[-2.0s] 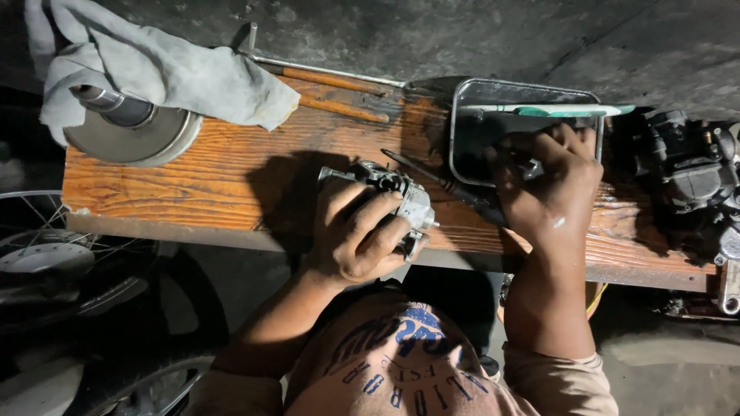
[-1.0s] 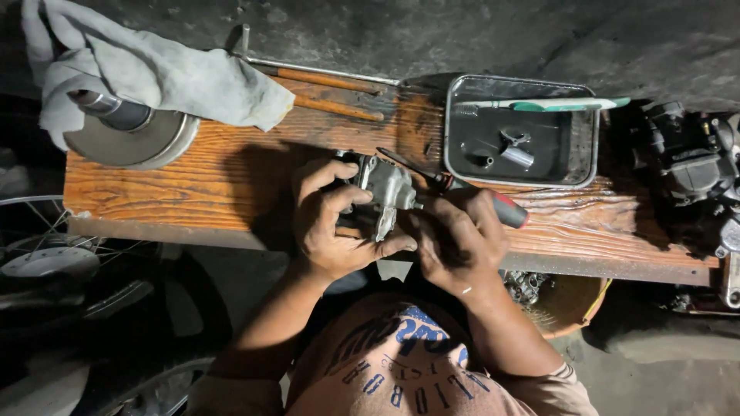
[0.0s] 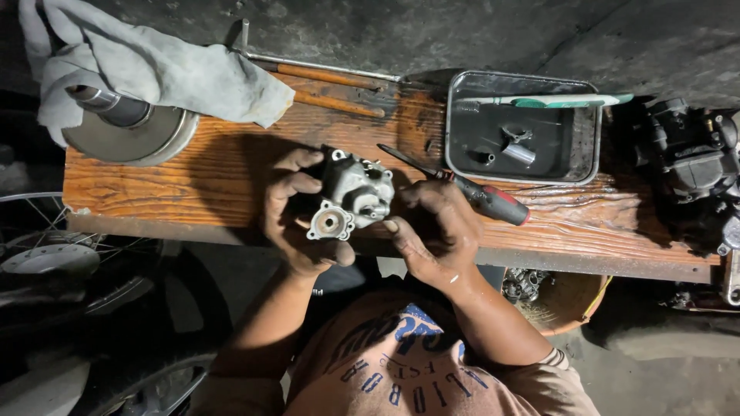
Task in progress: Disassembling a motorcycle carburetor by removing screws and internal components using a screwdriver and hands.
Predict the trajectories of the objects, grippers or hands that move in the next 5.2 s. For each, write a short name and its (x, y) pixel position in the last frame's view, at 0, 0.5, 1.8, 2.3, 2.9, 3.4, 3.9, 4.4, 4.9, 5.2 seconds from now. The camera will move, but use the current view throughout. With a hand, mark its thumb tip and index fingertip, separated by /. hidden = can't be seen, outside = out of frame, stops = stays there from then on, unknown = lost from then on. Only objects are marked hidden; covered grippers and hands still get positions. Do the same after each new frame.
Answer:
carburetor body with black hose: (330, 191) (344, 200) (369, 208) (369, 185) stops
metal carburetor float bowl: (358, 195) (381, 203) (400, 203) (411, 190) (407, 192) (400, 194) (396, 195) (399, 196) stops
left hand: (360, 264)/(318, 189) (388, 260)/(353, 192) (438, 180)/(410, 152) (400, 224)/(384, 125) (402, 224)/(383, 155) (407, 223)/(382, 161) (410, 226)/(380, 162) (397, 220)/(379, 166) (400, 223)/(380, 164) (403, 224)/(379, 163)
right hand: (395, 219)/(407, 203) (418, 218)/(421, 197) (410, 220)/(432, 209) (410, 215)/(424, 196) (415, 209)/(416, 201) (410, 204)/(408, 190) (415, 207)/(409, 192) (416, 207)/(404, 201) (435, 201)/(414, 203) (453, 194)/(455, 190)

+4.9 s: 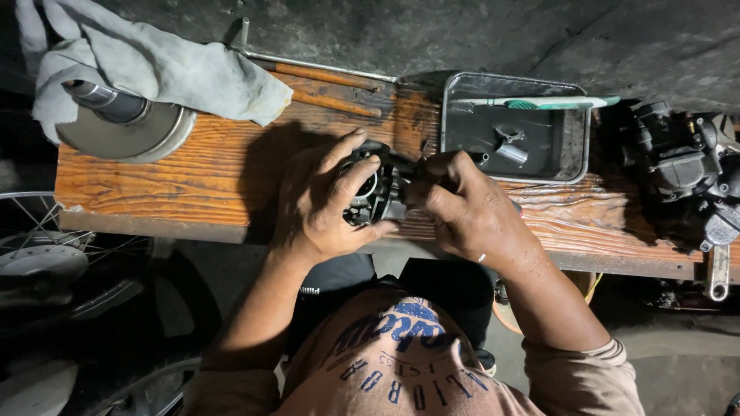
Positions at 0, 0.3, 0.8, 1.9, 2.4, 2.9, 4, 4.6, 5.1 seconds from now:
metal carburetor float bowl: (398, 194) (401, 193) (403, 189) (400, 192) (428, 198) (541, 173) (561, 143) (553, 140) (539, 138)
left hand: (397, 220)/(378, 160) (400, 221)/(378, 159) (402, 220)/(377, 158) (386, 223)/(372, 162) (380, 215)/(367, 160) (383, 210)/(364, 156) (387, 213)/(363, 153) stops
right hand: (432, 198)/(412, 200) (449, 192)/(451, 188) (466, 152)/(470, 142) (389, 225)/(426, 174) (418, 231)/(468, 183) (526, 206)/(582, 158) (562, 156)/(600, 126) (540, 147)/(569, 112) (534, 170)/(577, 143)

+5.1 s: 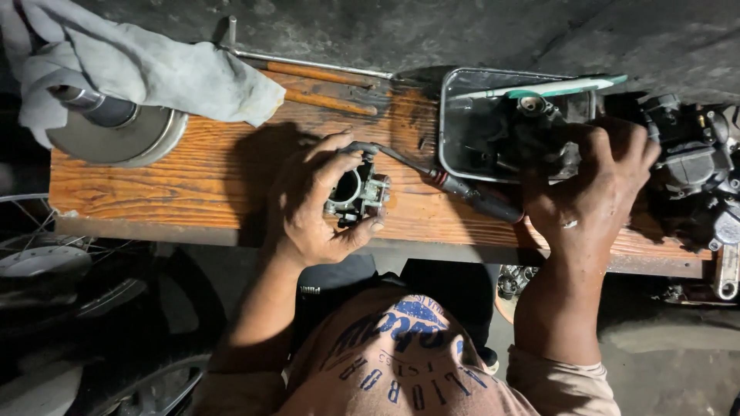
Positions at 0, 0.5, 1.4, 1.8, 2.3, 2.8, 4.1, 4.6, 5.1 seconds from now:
carburetor body with black hose: (355, 188) (356, 187) (354, 190) (355, 188) (357, 187) (358, 185) (375, 185) (374, 187) (372, 192)
left hand: (378, 222)/(354, 157) (386, 225)/(359, 156) (385, 225)/(366, 157) (375, 224)/(362, 157) (372, 222)/(359, 156) (370, 220)/(358, 155) (377, 221)/(377, 166) (367, 220)/(370, 170) (395, 245)/(371, 162)
right hand: (537, 169)/(581, 140) (563, 159)/(583, 152) (391, 220)/(393, 190) (386, 222)/(393, 190) (387, 223)/(393, 198) (471, 249)/(473, 244) (527, 209)/(537, 191) (525, 221)/(566, 197) (572, 226)/(580, 216)

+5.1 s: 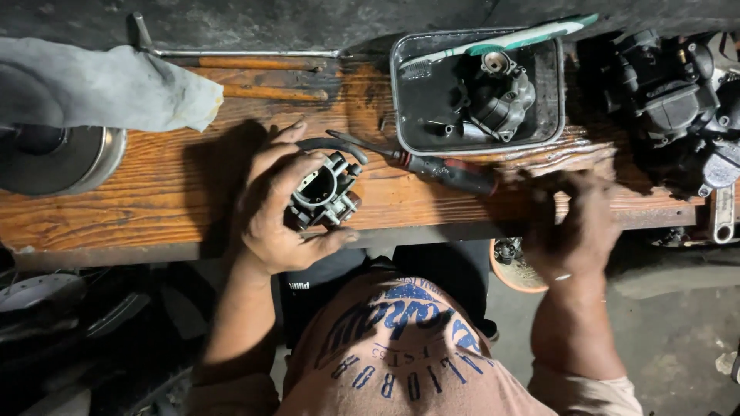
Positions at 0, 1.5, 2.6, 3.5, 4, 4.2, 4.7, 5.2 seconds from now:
carburetor body with black hose: (320, 191) (304, 190) (303, 184) (298, 185) stops
thin metal wire: hidden (351, 212) (346, 213) (332, 216) hidden hidden hidden (336, 221)
left hand: (355, 243)/(313, 159) (318, 225)/(306, 158) (298, 237)/(285, 223) (287, 231)/(288, 224) (286, 234)/(287, 224) stops
right hand: (550, 193)/(556, 180) (388, 212)/(373, 199) (375, 207)/(366, 203) (348, 223)/(345, 204) (322, 226)/(333, 204) (325, 224)/(335, 206) (334, 234)/(335, 212) (353, 214)/(349, 217)

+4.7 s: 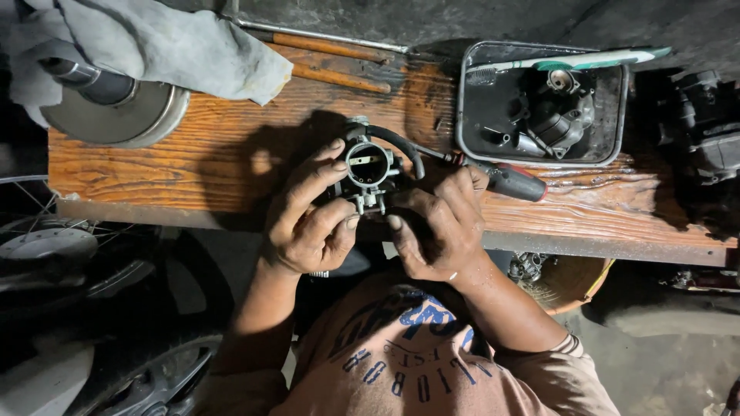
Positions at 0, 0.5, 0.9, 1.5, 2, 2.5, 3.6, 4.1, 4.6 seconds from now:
thin metal wire: hidden (392, 209) (394, 210) hidden hidden hidden (412, 199) (445, 194) (476, 189)
left hand: (352, 217)/(352, 206) (352, 216)/(350, 205) (360, 219)/(356, 207) (363, 216)/(356, 207) (361, 214)/(354, 204) (368, 219)/(364, 208) stops
right hand: (395, 221)/(395, 201) (411, 205)/(406, 208) (417, 203)/(410, 206) (411, 206)/(402, 199) (402, 205)/(406, 206) (424, 204)/(418, 202) (428, 204)/(431, 194) (437, 187)/(437, 175) (367, 246)/(416, 196)

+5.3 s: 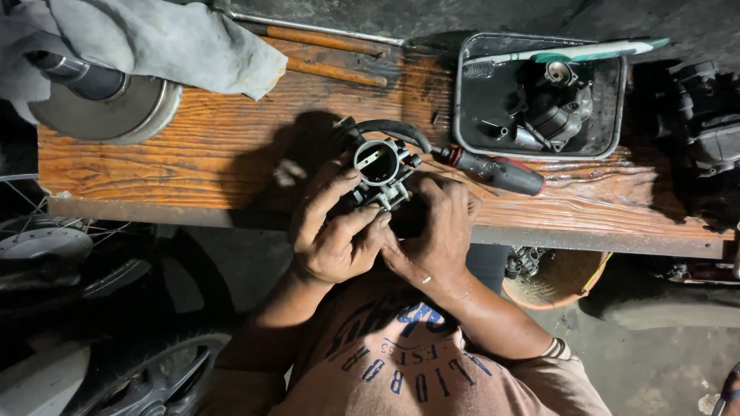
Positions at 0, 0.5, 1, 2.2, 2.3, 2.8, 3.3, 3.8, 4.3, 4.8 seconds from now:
left hand: (383, 214)/(377, 208) (381, 217)/(375, 210) (372, 221)/(370, 212) (380, 217)/(374, 211) (377, 217)/(373, 213) (377, 220)/(372, 215) (382, 217)/(376, 210) (374, 223)/(369, 218) (384, 236)/(374, 219) (389, 219)/(378, 216)
right hand: (390, 217)/(417, 186) (381, 221)/(418, 188) (374, 228)/(414, 194) (380, 215)/(414, 189) (378, 214)/(415, 190) (375, 216)/(415, 187) (381, 216)/(415, 186) (373, 219)/(416, 188) (377, 214)/(418, 186) (389, 218)/(419, 189)

